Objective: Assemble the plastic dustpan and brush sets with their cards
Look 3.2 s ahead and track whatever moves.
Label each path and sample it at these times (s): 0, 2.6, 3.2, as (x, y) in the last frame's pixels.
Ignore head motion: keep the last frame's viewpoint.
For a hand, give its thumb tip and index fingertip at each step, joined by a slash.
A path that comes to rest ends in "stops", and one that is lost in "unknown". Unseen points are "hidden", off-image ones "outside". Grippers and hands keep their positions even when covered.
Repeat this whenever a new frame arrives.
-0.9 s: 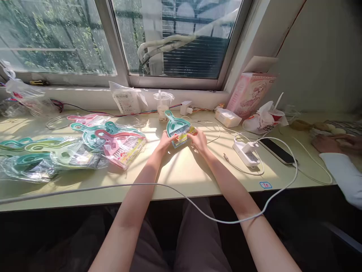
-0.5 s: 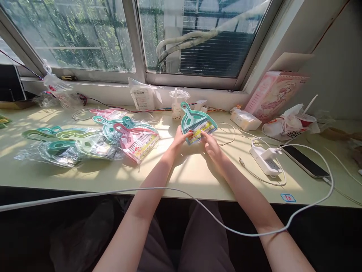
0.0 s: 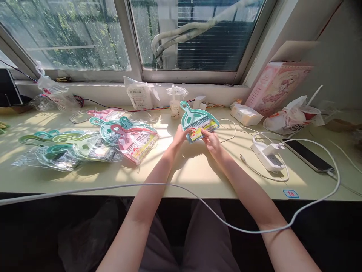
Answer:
teal dustpan and brush set with card: (199, 123) (186, 137) (190, 127)
left hand: (194, 126)/(190, 124) (155, 122)/(159, 120) (146, 119)/(147, 118)
right hand: (199, 128)/(202, 126) (193, 136)/(197, 131) (193, 129)/(198, 126)

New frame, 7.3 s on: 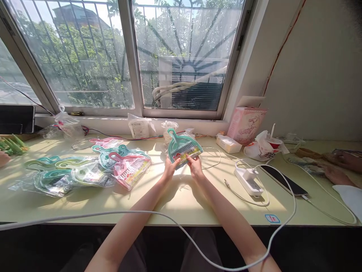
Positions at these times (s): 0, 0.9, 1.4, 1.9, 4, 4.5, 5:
teal dustpan and brush set with card: (183, 147) (179, 152) (177, 155) (181, 152) (134, 171) stops
pink dustpan: (110, 142) (110, 142) (110, 142) (110, 142) (110, 142) (97, 134) (81, 123)
pink brush with white bristles: hidden hidden hidden hidden (101, 142) (92, 133) (82, 124)
clear plastic bag: (184, 151) (181, 155) (179, 157) (182, 156) (136, 175) stops
right hand: (185, 153)/(190, 152) (190, 157)/(188, 149) (188, 154)/(193, 155) (190, 153)/(192, 149) (163, 158)/(163, 163) (161, 158)/(162, 162) (171, 155)/(169, 157)

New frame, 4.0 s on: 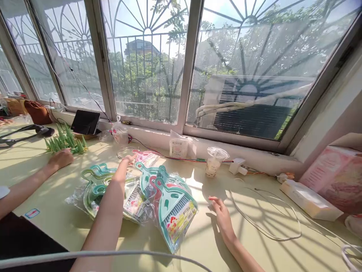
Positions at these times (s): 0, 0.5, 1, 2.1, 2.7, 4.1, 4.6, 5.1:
pink dustpan: (145, 158) (140, 148) (134, 137) (224, 188) (236, 192) (243, 198) (227, 188) hidden
pink brush with white bristles: (147, 159) (142, 150) (137, 139) (229, 195) (242, 198) (247, 204) (234, 197) hidden
yellow printed card: hidden hidden (141, 144) (231, 202) (243, 208) (258, 214) (296, 215) (307, 219)
right hand: (212, 198)/(208, 200) (211, 197)/(208, 201) (224, 196)/(219, 197) (228, 214)/(226, 214) (245, 203)/(249, 204) (258, 211)/(265, 207) (292, 214)/(300, 223) (296, 211)/(297, 201)

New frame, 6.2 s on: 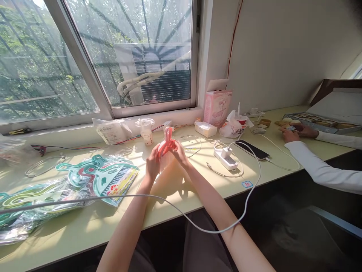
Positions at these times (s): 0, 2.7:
pink dustpan: (166, 149) (154, 152)
pink brush with white bristles: (169, 144) (190, 178)
left hand: (161, 152)/(161, 145) (140, 151)/(142, 149)
right hand: (165, 147)/(168, 147) (185, 171)/(183, 165)

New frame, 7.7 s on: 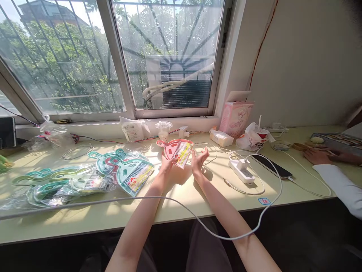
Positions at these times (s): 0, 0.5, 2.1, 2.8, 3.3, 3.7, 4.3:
pink dustpan: (178, 150) (178, 150) (181, 150) (185, 149) (187, 148) (187, 152) (180, 150)
pink brush with white bristles: (179, 151) (178, 151) (181, 151) (185, 149) (187, 148) (187, 152) (180, 150)
yellow printed card: (184, 154) (184, 154) (187, 153) (190, 152) (193, 151) (193, 154) (187, 152)
clear plastic bag: hidden hidden hidden hidden (153, 151) (160, 152) (166, 143)
right hand: (190, 150)/(197, 144) (184, 153)/(186, 151) (185, 153)/(188, 151) unknown

